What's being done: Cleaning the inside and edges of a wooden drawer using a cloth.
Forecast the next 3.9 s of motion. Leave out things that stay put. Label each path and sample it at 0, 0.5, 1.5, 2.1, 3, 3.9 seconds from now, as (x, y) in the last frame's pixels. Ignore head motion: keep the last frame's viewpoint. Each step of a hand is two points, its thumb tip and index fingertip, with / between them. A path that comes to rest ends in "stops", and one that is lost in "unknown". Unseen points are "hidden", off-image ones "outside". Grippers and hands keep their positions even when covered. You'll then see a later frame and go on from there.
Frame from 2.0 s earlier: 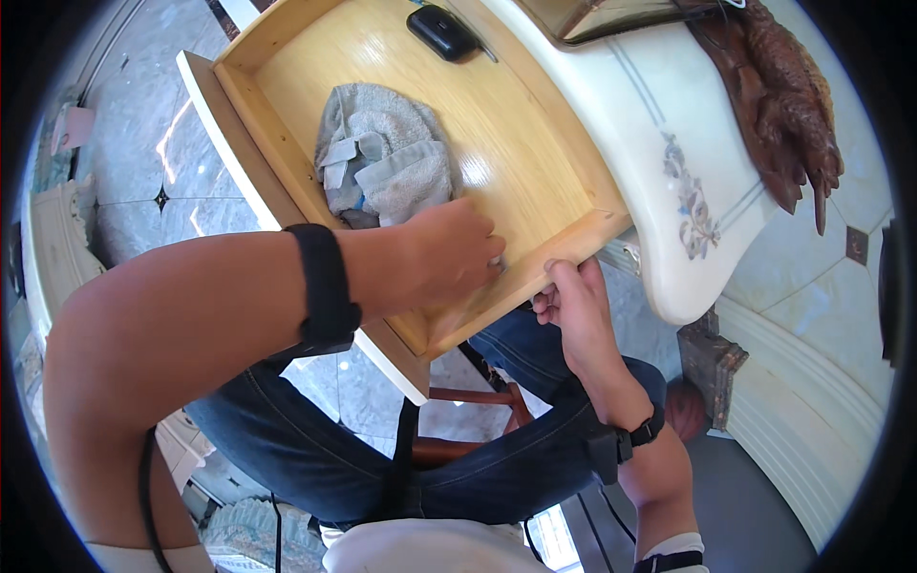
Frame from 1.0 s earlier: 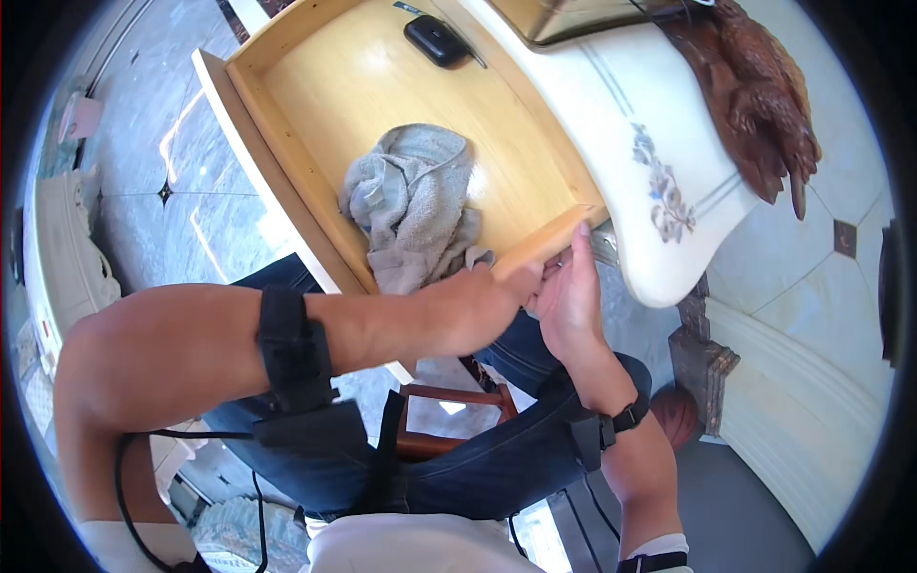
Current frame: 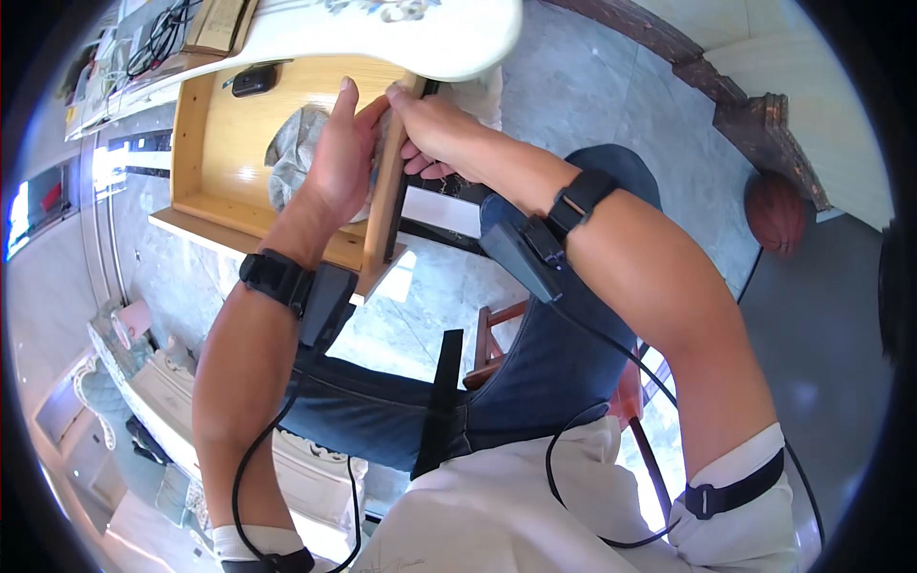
gray cloth with blue checks: (301, 155) (314, 172) (390, 174) (404, 185) (421, 141) (417, 140)
left hand: (346, 80)/(404, 103) (356, 221)/(358, 200) (246, 211)/(229, 225) (263, 220)/(243, 207) stops
right hand: (386, 86)/(394, 135) (387, 88)/(395, 136) (404, 110)/(407, 63) (380, 173)/(430, 157) (434, 89)/(433, 118) (427, 102)/(445, 83)

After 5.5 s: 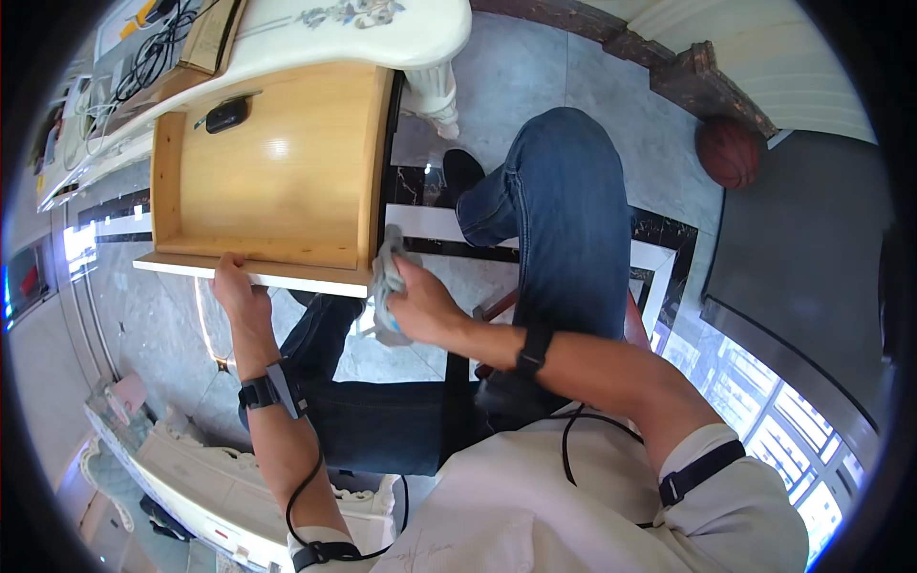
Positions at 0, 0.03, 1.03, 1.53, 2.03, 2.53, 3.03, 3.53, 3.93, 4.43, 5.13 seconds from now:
gray cloth with blue checks: (387, 286) (389, 285) (393, 130) (383, 102) (398, 168) (400, 202) (408, 153) (414, 126) (326, 140) (274, 135) (343, 120)
left hand: (241, 255)/(232, 246) (241, 252)/(233, 243) (245, 251)/(239, 244) (245, 254)/(235, 248) (246, 246)/(235, 240) (254, 231)/(238, 236) (262, 232)/(243, 243) (261, 234)/(240, 245) (274, 240)/(236, 255) (277, 240)/(238, 255) (267, 226)/(241, 248)
right hand: (393, 293)/(380, 258) (393, 299)/(382, 259) (379, 118)/(384, 96) (369, 123)/(379, 76) (372, 151)/(388, 129) (352, 175)/(374, 153) (365, 106)/(360, 74) (342, 59)/(352, 26) (206, 86)/(208, 63) (204, 88)/(201, 63) (396, 80)/(388, 22)

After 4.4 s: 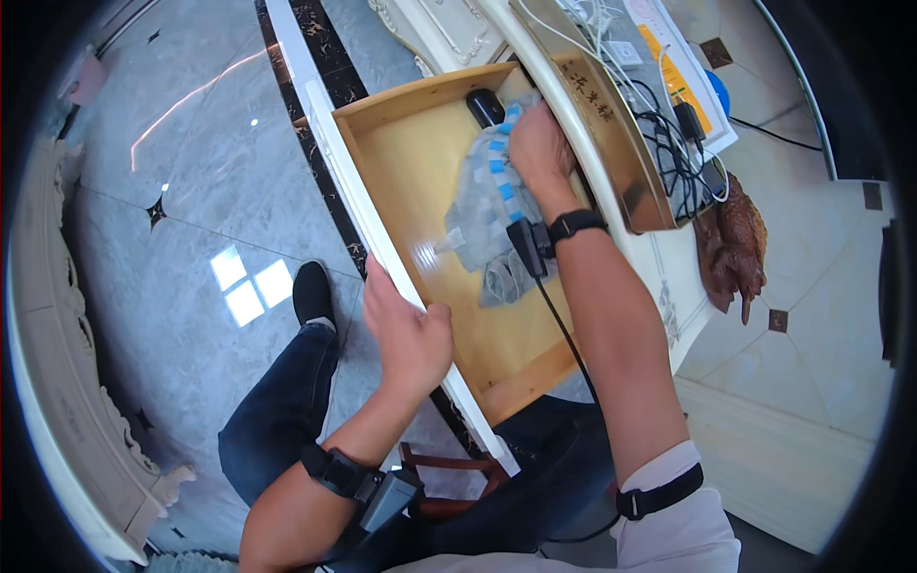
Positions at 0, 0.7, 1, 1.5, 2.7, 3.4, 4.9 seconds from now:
gray cloth with blue checks: (487, 208) (530, 283) (532, 288) (531, 308) (521, 294) (472, 171) (480, 310)
left hand: (431, 308)/(372, 252) (430, 280)/(365, 237) (432, 281)/(364, 239) (426, 280)/(362, 235) (428, 286)/(368, 241) (429, 315)/(371, 260) unknown
right hand: (529, 110)/(551, 92) (582, 309)/(624, 282) (572, 327)/(612, 303) (567, 322)/(596, 294) (582, 310)/(595, 296) (503, 101)/(514, 88) (531, 237)/(540, 209)

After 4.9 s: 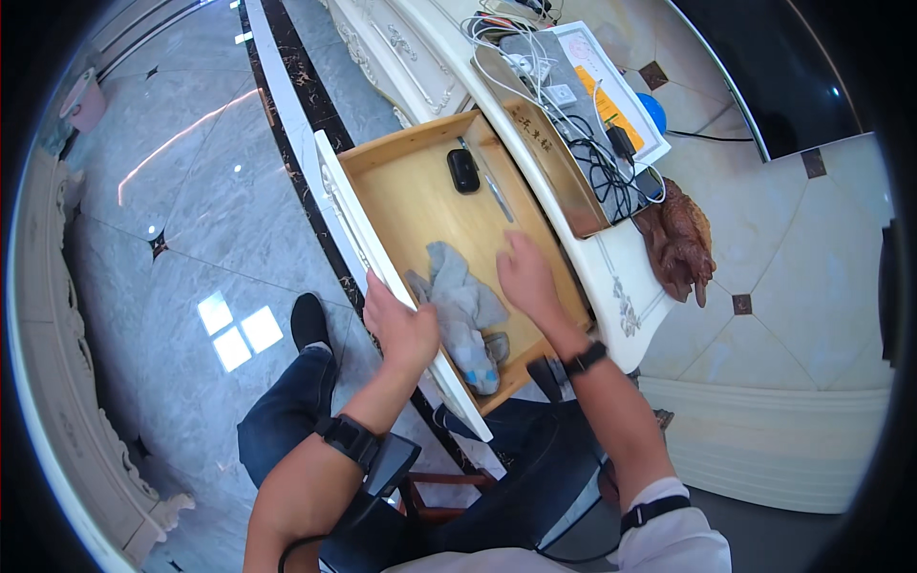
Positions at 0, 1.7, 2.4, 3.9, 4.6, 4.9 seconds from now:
gray cloth with blue checks: (463, 315) (463, 315) (463, 315) (457, 179) (482, 263) (457, 216)
small yellow and dark packet: (464, 143) (464, 143) (462, 167) hidden hidden hidden
right hand: (500, 256)/(506, 233) (540, 300)/(542, 283) (472, 184)/(471, 182) (442, 181)/(468, 163) (483, 254)/(511, 250) (467, 186)/(475, 189)

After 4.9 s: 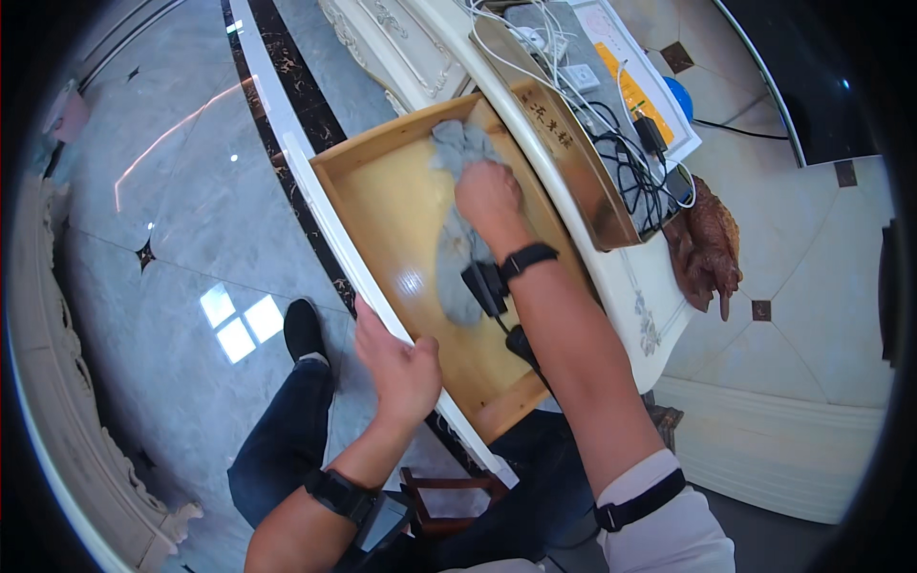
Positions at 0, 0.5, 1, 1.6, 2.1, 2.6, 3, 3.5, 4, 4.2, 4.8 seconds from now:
gray cloth with blue checks: (461, 215) (473, 259) (436, 194) (422, 238) (424, 239) (477, 198) (435, 203) (433, 206) (414, 194) (419, 203) (437, 226)
right hand: (473, 179)/(482, 181) (526, 227)/(520, 241) (484, 149)/(477, 143) (442, 228)/(420, 207) (427, 175)/(428, 176) (497, 127)/(488, 123) (475, 145)/(471, 139) (462, 121)/(460, 120) (429, 142)/(430, 145) (432, 124)/(440, 113) (337, 222)/(332, 221)

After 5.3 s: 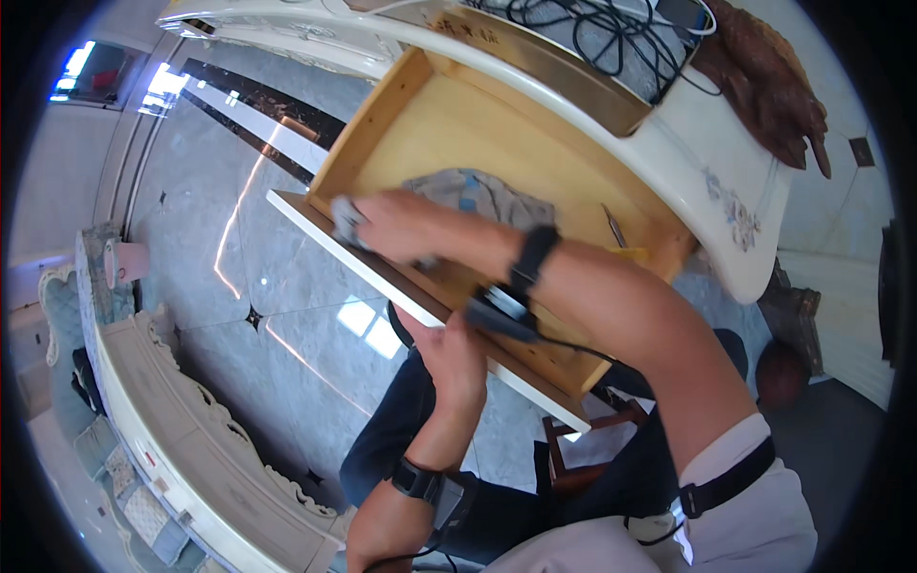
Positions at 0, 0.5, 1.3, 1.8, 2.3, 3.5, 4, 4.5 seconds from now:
gray cloth with blue checks: (451, 205) (472, 236) (481, 207) (333, 180) (295, 194) (545, 307) (531, 306) (539, 309)
left hand: (453, 304)/(407, 283) (391, 284)/(419, 262) (416, 295)/(421, 270) (433, 294)/(418, 279) (459, 283)/(426, 275) (415, 256)/(412, 247) (421, 258)/(421, 246) (414, 268)/(420, 255)
right hand: (359, 228)/(363, 229) (490, 310)/(482, 302) (331, 196)/(326, 196) (350, 195)/(345, 195) (297, 190)/(302, 183) (564, 436)/(570, 375) (523, 399)/(523, 328) (517, 407)/(532, 345)

